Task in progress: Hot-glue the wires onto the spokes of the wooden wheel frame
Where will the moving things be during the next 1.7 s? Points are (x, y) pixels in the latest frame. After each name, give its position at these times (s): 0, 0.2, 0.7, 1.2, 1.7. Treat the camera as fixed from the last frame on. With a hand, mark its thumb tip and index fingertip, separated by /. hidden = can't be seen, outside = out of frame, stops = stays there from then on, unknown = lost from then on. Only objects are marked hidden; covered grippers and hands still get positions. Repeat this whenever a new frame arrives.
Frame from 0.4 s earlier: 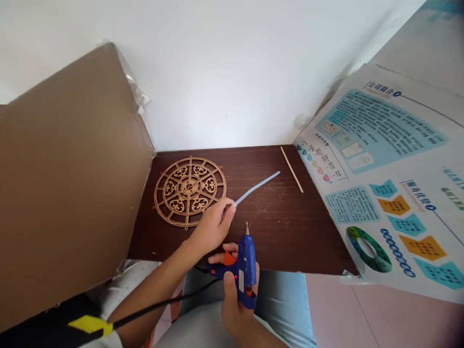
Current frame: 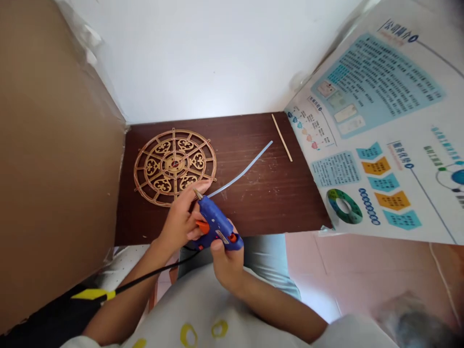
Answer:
blue hot glue gun: (217, 223) (201, 206) (182, 192) (189, 193) (197, 201)
left hand: (203, 200)/(211, 187) (176, 208)/(183, 203) (165, 216)/(174, 203) (181, 220)/(182, 205) (147, 203)/(149, 194)
right hand: (212, 238)/(201, 218) (218, 214)/(187, 209) (203, 192)/(157, 197) (209, 191)/(169, 196) (192, 205)/(187, 197)

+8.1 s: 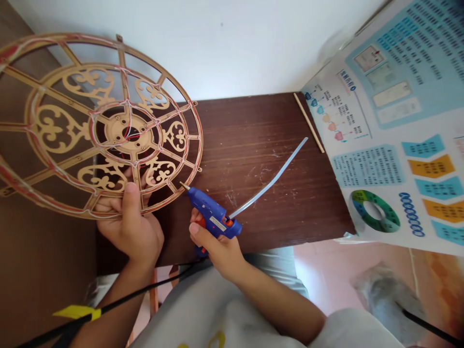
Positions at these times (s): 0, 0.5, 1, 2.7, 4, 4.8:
blue hot glue gun: (213, 215) (214, 211) (214, 211) (203, 220) (200, 212) (203, 213)
round wooden wheel frame with wires: (128, 132) (128, 132) (129, 132) (143, 134) (138, 132) (134, 130)
left hand: (139, 180)/(124, 213) (136, 182)/(123, 201) (137, 183)/(122, 211) (139, 190)/(133, 221) (138, 191)/(134, 224) (137, 188)/(132, 219)
right hand: (190, 224)/(194, 221) (198, 221)/(199, 217) (206, 218)/(196, 215) (191, 230)/(181, 221) (194, 221)/(188, 235) (193, 238)/(180, 223)

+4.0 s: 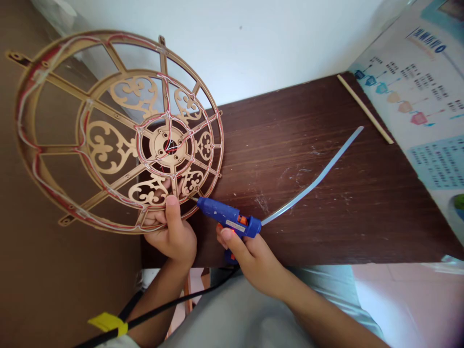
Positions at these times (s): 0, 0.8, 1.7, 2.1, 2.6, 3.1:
blue hot glue gun: (228, 218) (231, 219) (259, 223) (262, 225) (262, 228) (256, 230)
left hand: (171, 197)/(169, 226) (170, 195)/(167, 222) (165, 195)/(160, 218) (169, 191)/(160, 213) stops
right hand: (222, 227)/(217, 241) (221, 245)/(209, 228) (232, 265)/(235, 229) (250, 242)/(231, 229) (246, 246)/(234, 253) (229, 268)/(227, 237)

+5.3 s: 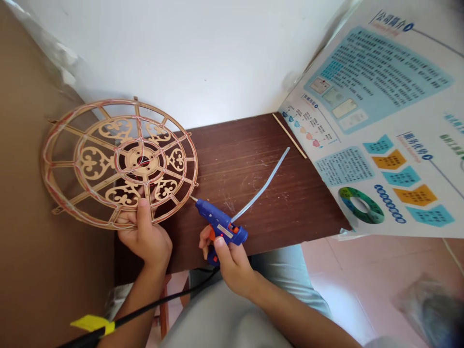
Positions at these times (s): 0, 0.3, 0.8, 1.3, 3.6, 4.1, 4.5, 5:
blue hot glue gun: (220, 224) (220, 226) (220, 223) (221, 219) (212, 226) (212, 225) (211, 227) (215, 223)
round wooden wheel frame with wires: (141, 161) (143, 160) (143, 160) (149, 162) (161, 159) stops
left hand: (146, 199)/(139, 223) (148, 199)/(140, 222) (147, 200)/(140, 223) (150, 197)/(141, 220) (155, 203)/(151, 229) (155, 203)/(151, 228) unknown
right hand: (216, 234)/(203, 245) (214, 237)/(204, 251) (217, 233)/(206, 251) (219, 229)/(210, 248) (206, 233)/(195, 243) (206, 231)/(199, 247) (205, 234)/(199, 252) (208, 230)/(203, 249)

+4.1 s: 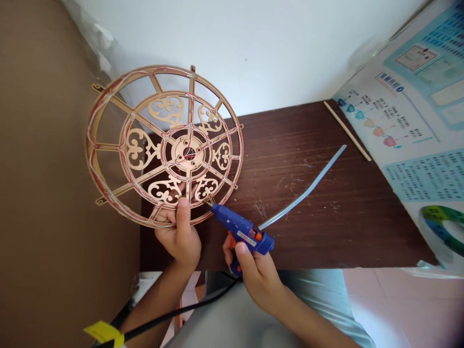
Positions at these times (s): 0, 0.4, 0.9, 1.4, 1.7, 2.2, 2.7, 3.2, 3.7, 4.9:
blue hot glue gun: (241, 231) (240, 234) (243, 228) (238, 235) (236, 232) (236, 233) (243, 232) (259, 244) (264, 234) (261, 228)
round wooden wheel frame with wires: (188, 153) (188, 153) (189, 153) (190, 154) (189, 153) (188, 152) (185, 153) (181, 154) stops
right hand: (235, 239)/(224, 252) (235, 243)/(224, 258) (236, 237)/(228, 255) (230, 244)/(221, 253) (231, 243)/(227, 263) (232, 243)/(229, 263) (236, 241)/(220, 244) (258, 254)/(228, 260) (271, 244)/(243, 257) (269, 236)/(245, 255)

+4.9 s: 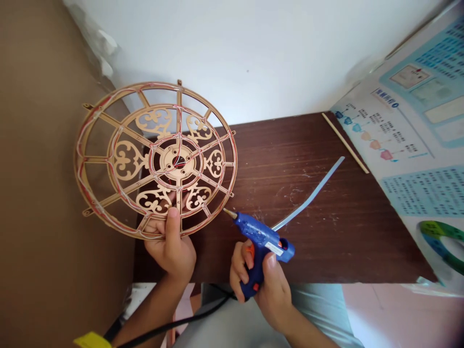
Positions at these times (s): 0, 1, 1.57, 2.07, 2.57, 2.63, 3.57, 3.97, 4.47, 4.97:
blue hot glue gun: (260, 241) (266, 259) (266, 257) (266, 248) (265, 240) (265, 239) (249, 240) (247, 245) (237, 248) (234, 248)
round wooden wheel frame with wires: (177, 161) (182, 162) (188, 164) (197, 167) (203, 171) (204, 170) (196, 167) (194, 165) (191, 162) (193, 162)
left hand: (172, 208)/(168, 237) (173, 204)/(166, 230) (178, 197)/(170, 212) (186, 198)/(176, 217) (185, 197)/(179, 206) (183, 196)/(181, 201) (205, 203)/(187, 187) (203, 203)/(184, 188) (200, 204)/(177, 189) (200, 205)/(178, 190)
right hand: (268, 250)/(243, 269) (253, 284)/(229, 254) (252, 294)/(233, 247) unknown

